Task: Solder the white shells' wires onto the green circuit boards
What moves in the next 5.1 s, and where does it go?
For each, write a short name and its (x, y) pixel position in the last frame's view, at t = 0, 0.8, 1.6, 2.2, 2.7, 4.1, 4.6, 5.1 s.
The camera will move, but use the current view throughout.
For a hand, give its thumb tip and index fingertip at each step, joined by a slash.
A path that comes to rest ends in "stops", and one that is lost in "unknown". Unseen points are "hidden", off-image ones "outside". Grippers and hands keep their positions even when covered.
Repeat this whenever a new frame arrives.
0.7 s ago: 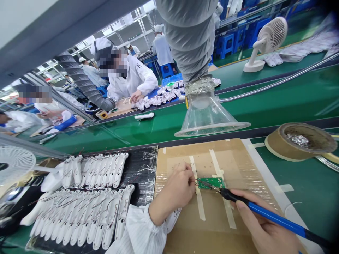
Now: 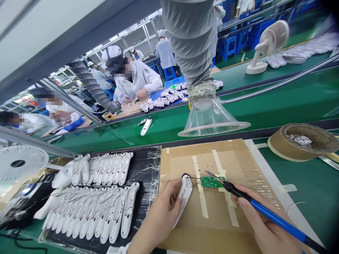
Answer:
blue soldering iron: (260, 208) (222, 215) (229, 209) (275, 224) (277, 229) hidden (281, 227) (280, 228)
white plastic shell with wires: (182, 199) (193, 209) (204, 217) (211, 213) (213, 212) stops
left hand: (178, 199)/(183, 184) (192, 199)/(186, 177) (199, 196)/(209, 199) (202, 186)/(209, 191) (204, 186)/(211, 191) (204, 186)/(209, 192) (204, 186)/(209, 190) (204, 185)/(211, 188)
right hand: (241, 197)/(233, 187) (209, 208)/(204, 193) (218, 198)/(212, 187) (254, 212)/(247, 199) (253, 216)/(245, 207) unknown

